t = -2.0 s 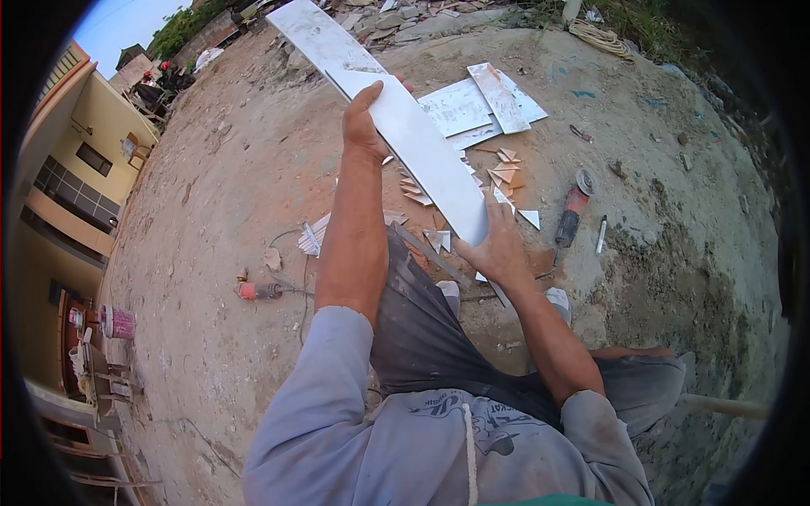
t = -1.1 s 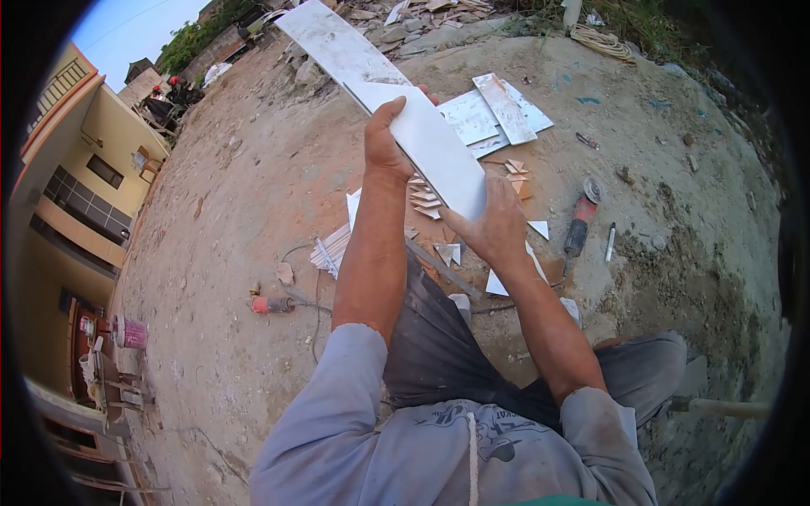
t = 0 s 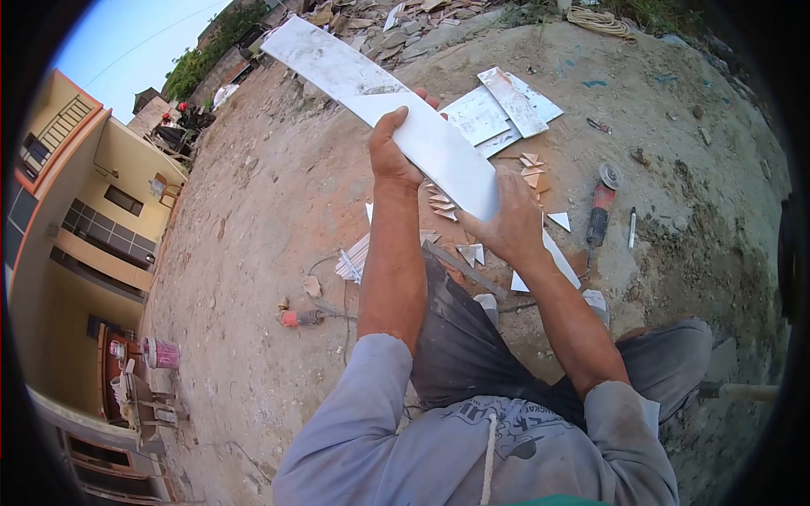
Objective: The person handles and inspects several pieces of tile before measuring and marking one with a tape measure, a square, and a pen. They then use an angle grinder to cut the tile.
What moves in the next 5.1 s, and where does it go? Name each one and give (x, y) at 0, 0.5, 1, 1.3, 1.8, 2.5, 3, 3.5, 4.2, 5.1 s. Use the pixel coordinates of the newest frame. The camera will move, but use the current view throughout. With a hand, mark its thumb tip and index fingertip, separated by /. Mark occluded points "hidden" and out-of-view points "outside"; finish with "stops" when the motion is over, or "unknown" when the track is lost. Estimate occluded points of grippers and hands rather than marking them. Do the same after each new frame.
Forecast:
dirty white tile strip: (352, 78) (352, 97) (335, 98) (357, 90) (366, 198) (380, 260) (378, 260) (380, 269) stops
long clean white tile strip with angled ends: (456, 167) (475, 195) (472, 194) (469, 188) (531, 184) (400, 245) (395, 249) (395, 253) (396, 260) (397, 260)
metal try square: (456, 263) (456, 263) (456, 263) (456, 263) (456, 263) (456, 263) (456, 263) (456, 263) (444, 254) (424, 239)
left hand: (403, 111)/(421, 94) (388, 114)/(404, 99) (367, 118)/(383, 96) (389, 103)/(406, 101) (353, 160)/(370, 167) (380, 256)/(383, 261) (382, 257)/(382, 264) (382, 270)/(376, 273) (410, 277)/(390, 274) (411, 293)/(386, 288)
right hand: (464, 211)/(497, 174) (524, 173)/(528, 160) (517, 218)/(521, 193) (486, 246)/(511, 193) (504, 195)/(532, 168) (394, 267)/(415, 258) (388, 274)/(410, 260) (388, 278)/(411, 260) (446, 262)/(453, 256) (432, 256)/(434, 262)

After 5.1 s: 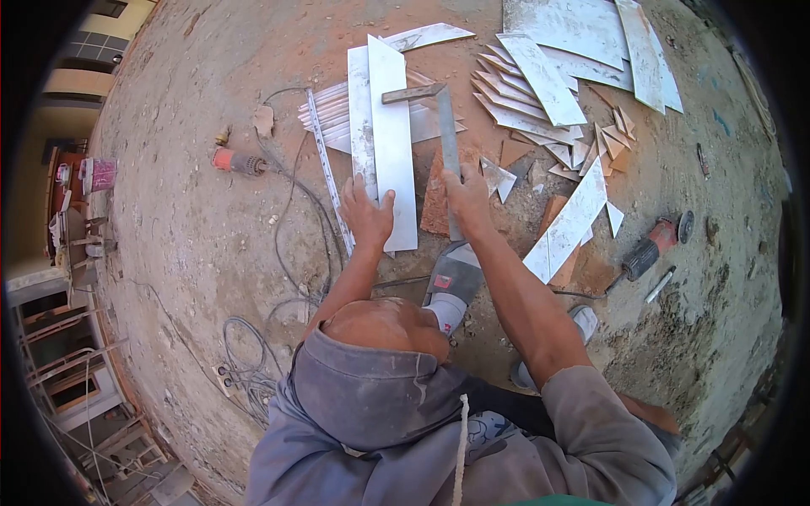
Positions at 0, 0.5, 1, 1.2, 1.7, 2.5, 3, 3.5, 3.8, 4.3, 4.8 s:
metal try square: (448, 133) (424, 161) stops
short white tile with marked diagonal line: (571, 224) (571, 224) (571, 224) (581, 214) (552, 218) (561, 213) (553, 217) (557, 221) (568, 225) stops
red and black angle grinder: (656, 244) (656, 244) (656, 244) (656, 244) (656, 244) (656, 244) (656, 244) (658, 241) (662, 258) (689, 294) (657, 252)
left hand: (393, 196)/(359, 174) (376, 123)/(353, 108) (567, 185)/(556, 152) (599, 230)/(590, 181) (580, 187)/(531, 142) (515, 206)/(490, 175) (532, 244)/(516, 254) (544, 252)/(524, 270) (563, 248)/(537, 259) (663, 365)/(662, 321) (651, 318)/(632, 278)
right hand: (450, 171)/(449, 179) (560, 201)/(562, 196) (619, 281)/(619, 282) (644, 273)/(649, 278) (598, 267)/(603, 261) (608, 229)/(601, 231) (602, 243)/(606, 229) (644, 236)/(661, 252) (656, 253)/(654, 253) (698, 291)/(675, 274) (665, 251)/(655, 247)

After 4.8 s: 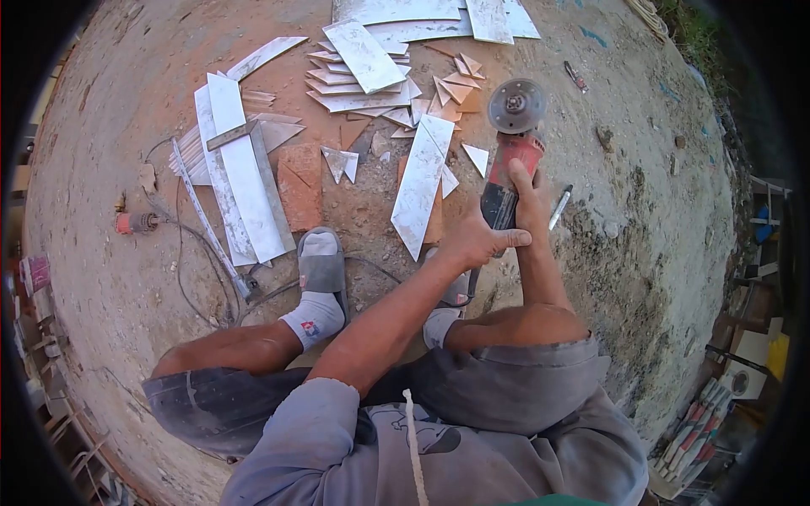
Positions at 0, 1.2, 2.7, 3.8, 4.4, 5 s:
short white tile with marked diagonal line: (423, 182) (423, 182) (426, 171) (401, 183) (405, 185) (407, 189)
red and black angle grinder: (510, 168) (532, 167) (528, 164) (471, 162) (468, 161) (488, 166)
left hand: (528, 237)/(497, 205) (530, 220)/(519, 200) (451, 216)/(420, 168) (426, 223)/(380, 190) (425, 240)/(379, 201) (400, 224)/(375, 199)
right hand: (517, 162)/(511, 164) (556, 167)/(517, 158) (511, 182)/(514, 170) (468, 202)/(485, 166) (461, 202)/(477, 170) (476, 212)/(495, 180)

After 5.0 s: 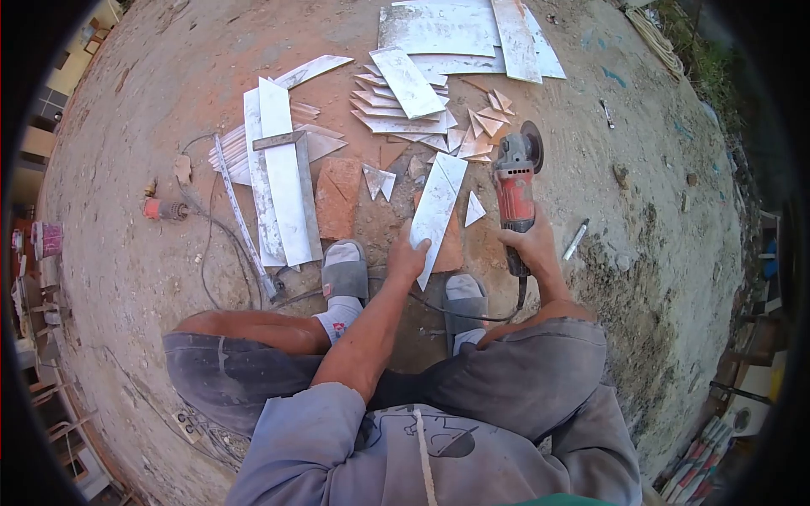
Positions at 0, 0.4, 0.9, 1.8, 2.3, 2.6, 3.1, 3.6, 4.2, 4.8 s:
red and black angle grinder: (516, 194) (484, 189) (439, 184) stops
left hand: (429, 243)/(408, 218) (428, 244)/(414, 212) (430, 243)/(417, 214) (425, 243)/(416, 226) (430, 245)/(423, 231) stops
right hand: (503, 234)/(521, 207) (476, 228)/(493, 202) (445, 226)/(460, 206) (441, 221)/(454, 204) stops

